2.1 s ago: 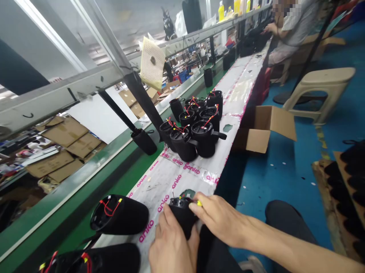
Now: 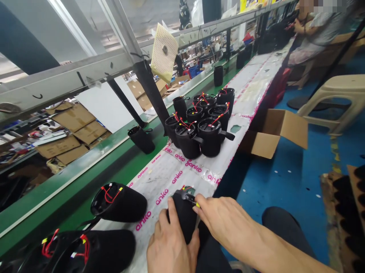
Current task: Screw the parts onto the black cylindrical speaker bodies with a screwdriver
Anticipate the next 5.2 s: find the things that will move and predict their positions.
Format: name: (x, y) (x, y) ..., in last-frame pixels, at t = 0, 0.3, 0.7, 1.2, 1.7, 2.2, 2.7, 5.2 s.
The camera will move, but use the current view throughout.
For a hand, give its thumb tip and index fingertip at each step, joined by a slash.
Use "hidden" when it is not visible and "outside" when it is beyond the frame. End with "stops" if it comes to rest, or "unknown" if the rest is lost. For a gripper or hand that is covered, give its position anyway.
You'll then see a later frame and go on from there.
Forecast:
yellow and black utility knife: (197, 204) (195, 202) (191, 199) (192, 199) (194, 200) (193, 200) (192, 199) (170, 156)
black cylindrical speaker body: (185, 215) (184, 214) (183, 212) (181, 212) (182, 212) (184, 213) (183, 212) (130, 172)
black cylindrical speaker body: (141, 140) (141, 140) (141, 140) (141, 140) (141, 140) (141, 140) (141, 140) (144, 190)
left hand: (186, 224)/(169, 199) (185, 223)/(169, 199) (183, 219)/(167, 197) (183, 219)/(166, 197) (184, 220)/(166, 197) (185, 220)/(167, 198) (184, 220)/(166, 198) (165, 218)/(142, 204)
right hand: (197, 210)/(198, 208) (194, 205)/(197, 204) (192, 203)/(192, 198) (191, 203)/(195, 203) (192, 203)/(197, 206) (194, 203)/(196, 202) (191, 202)/(196, 203) (158, 172)/(167, 169)

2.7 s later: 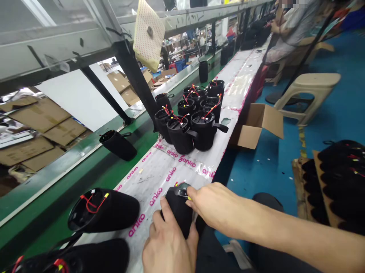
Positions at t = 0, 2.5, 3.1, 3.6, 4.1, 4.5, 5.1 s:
yellow and black utility knife: (189, 198) (164, 154) (194, 202) (193, 209) (194, 208) (193, 207) (191, 205)
black cylindrical speaker body: (180, 211) (117, 175) stops
black cylindrical speaker body: (118, 145) (141, 192) (177, 216) (177, 215) (180, 212) (179, 207) (178, 209)
left hand: (182, 221)/(161, 200) (162, 224)/(134, 213) (175, 232)/(161, 196) (176, 226)/(162, 194) (178, 222)/(162, 195) (179, 216)/(162, 193) (178, 218)/(161, 194)
right hand: (189, 201)/(194, 202) (152, 174)/(161, 169) (193, 208)/(194, 210) (192, 212)/(196, 212) (198, 211)/(197, 210) (199, 212)/(195, 206) (192, 211)/(195, 209)

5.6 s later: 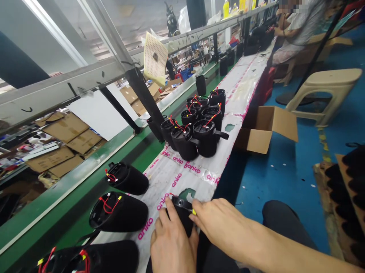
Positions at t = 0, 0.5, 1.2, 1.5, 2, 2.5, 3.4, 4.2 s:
yellow and black utility knife: (194, 212) (192, 207) (191, 211) (190, 209) (204, 196) (201, 208) (202, 207) (197, 204)
left hand: (184, 219)/(167, 199) (185, 220)/(166, 200) (184, 220)/(167, 203) (183, 220)/(166, 203) (184, 222)/(165, 203) (182, 226)/(164, 202) (186, 221)/(170, 202) (188, 217)/(169, 199)
right hand: (193, 215)/(196, 214) (193, 213)/(198, 212) (193, 215)/(194, 214) (193, 212)/(194, 214) (197, 200)/(201, 208) (199, 212)/(201, 213) (200, 211)/(203, 215) (197, 208)/(197, 204)

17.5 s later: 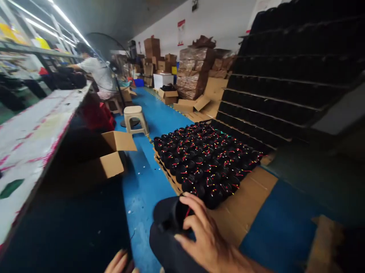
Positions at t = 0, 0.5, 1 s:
black cylindrical speaker body: (174, 220) (208, 204) (222, 192)
black cylindrical speaker body: outside (201, 212) (210, 209)
right hand: (183, 231)/(185, 229) (213, 215)/(209, 211) (216, 191)/(219, 181)

